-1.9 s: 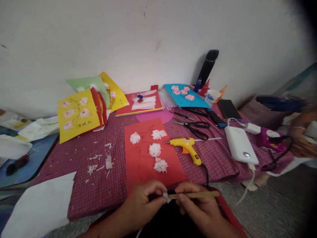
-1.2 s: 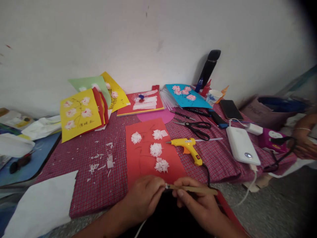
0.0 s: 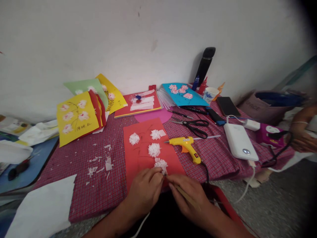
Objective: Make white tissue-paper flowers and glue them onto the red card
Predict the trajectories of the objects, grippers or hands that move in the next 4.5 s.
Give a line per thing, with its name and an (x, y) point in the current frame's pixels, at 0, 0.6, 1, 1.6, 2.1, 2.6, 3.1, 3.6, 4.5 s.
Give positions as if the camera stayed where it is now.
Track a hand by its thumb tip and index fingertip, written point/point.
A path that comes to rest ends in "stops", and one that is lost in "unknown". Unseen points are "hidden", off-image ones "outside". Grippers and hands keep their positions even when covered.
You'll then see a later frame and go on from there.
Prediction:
wooden stick: (181, 191) (179, 188) (179, 188) (178, 186) (177, 188) (181, 190) (189, 184) (191, 181) (189, 183)
left hand: (159, 179)/(163, 178) (158, 180)/(161, 181) (157, 182)/(161, 183) (158, 182)/(161, 184) (158, 182)/(162, 183) (157, 182)/(161, 183) (157, 179)/(161, 166) (160, 184)/(162, 175) (160, 185)/(164, 172)
right hand: (174, 187)/(166, 181) (173, 184)/(165, 179) (172, 183)/(164, 179) (172, 183)/(164, 178) (168, 180)/(163, 183) (175, 186)/(168, 180) (184, 183)/(178, 180) (185, 178)/(179, 177) (183, 182)/(177, 179)

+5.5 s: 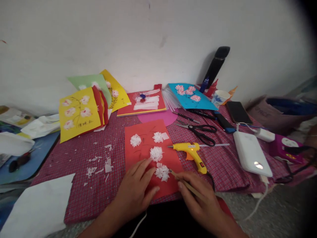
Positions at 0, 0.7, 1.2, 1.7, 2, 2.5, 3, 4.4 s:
wooden stick: (188, 186) (194, 183) (187, 180) (196, 180) (197, 182) (200, 159) hidden (174, 134)
left hand: (154, 185)/(156, 170) (155, 185)/(163, 169) (147, 182)/(153, 175) (148, 181)/(156, 174) (140, 177)/(145, 174) (136, 187)/(142, 188) (136, 188)/(141, 188) (141, 191)/(148, 190)
right hand: (183, 185)/(176, 179) (188, 180)/(185, 178) (179, 177)/(175, 174) (189, 180)/(184, 179) (191, 183)/(185, 181) (190, 166)/(188, 149) (176, 138)/(173, 133) (198, 162)/(199, 157)

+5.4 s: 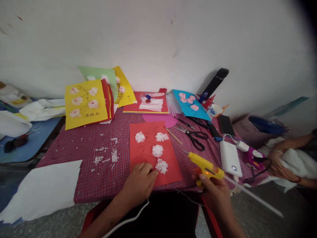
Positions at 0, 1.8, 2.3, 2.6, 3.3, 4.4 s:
yellow hot glue gun: (204, 165) hidden (172, 187) (173, 186) (175, 184) (186, 154)
left hand: (153, 178)/(157, 175) (154, 178)/(158, 168) (154, 177)/(158, 168) (154, 177)/(158, 168) (154, 177)/(158, 168) (152, 171)/(156, 166)

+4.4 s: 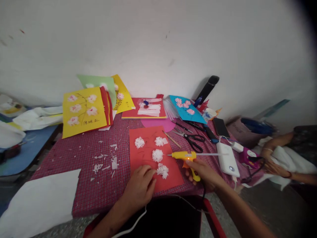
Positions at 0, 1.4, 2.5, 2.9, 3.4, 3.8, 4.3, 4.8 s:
wooden stick: (173, 140) (182, 146) (179, 191) (178, 205) (171, 196) (171, 192) (172, 194) (169, 192)
small white tissue piece: (165, 141) (149, 157) (156, 185) (161, 189) (162, 177) (163, 176) (164, 177) (161, 175)
left hand: (153, 177)/(157, 171) (146, 159)/(148, 157) (154, 187)/(159, 187) (156, 190)/(159, 192) (160, 184)/(163, 182) (159, 181)/(162, 181) (155, 183)/(160, 179) (156, 182)/(160, 181)
right hand: (185, 161)/(186, 168) (183, 145)/(176, 142) (176, 192)/(171, 192) (174, 203)/(169, 199) (171, 198)/(168, 192) (171, 192)/(167, 187) (169, 189)/(166, 184) (166, 187)/(162, 185)

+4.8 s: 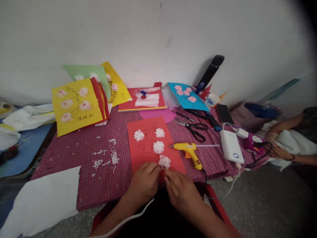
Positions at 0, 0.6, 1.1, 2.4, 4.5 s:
wooden stick: (172, 184) (173, 190) (182, 203) (196, 181) (187, 175)
left hand: (158, 175)/(162, 173) (157, 174)/(161, 174) (155, 176)/(160, 176) (155, 174)/(162, 170) (104, 128)/(105, 129)
right hand: (169, 179)/(164, 177) (169, 184)/(164, 178) (178, 198)/(171, 191) (192, 177)/(187, 170) (189, 176)/(181, 170)

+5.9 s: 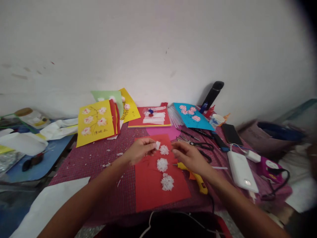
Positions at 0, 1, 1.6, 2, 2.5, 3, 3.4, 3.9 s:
yellow hot glue gun: (194, 174) (193, 169) (200, 162) (184, 160) (169, 167) stops
small white tissue piece: (158, 145) (146, 179) (161, 192) (164, 200) (164, 203) stops
left hand: (157, 144)/(156, 147) (146, 178)/(148, 183) (159, 192)/(162, 195) (161, 199)/(165, 200) (160, 201)/(164, 202) stops
right hand: (174, 151)/(170, 147) (196, 178)/(199, 175) (199, 178)/(199, 172) (183, 172)/(185, 171) (174, 174)/(176, 175) (172, 174)/(175, 172) (172, 175)/(178, 171) (172, 173)/(178, 171)

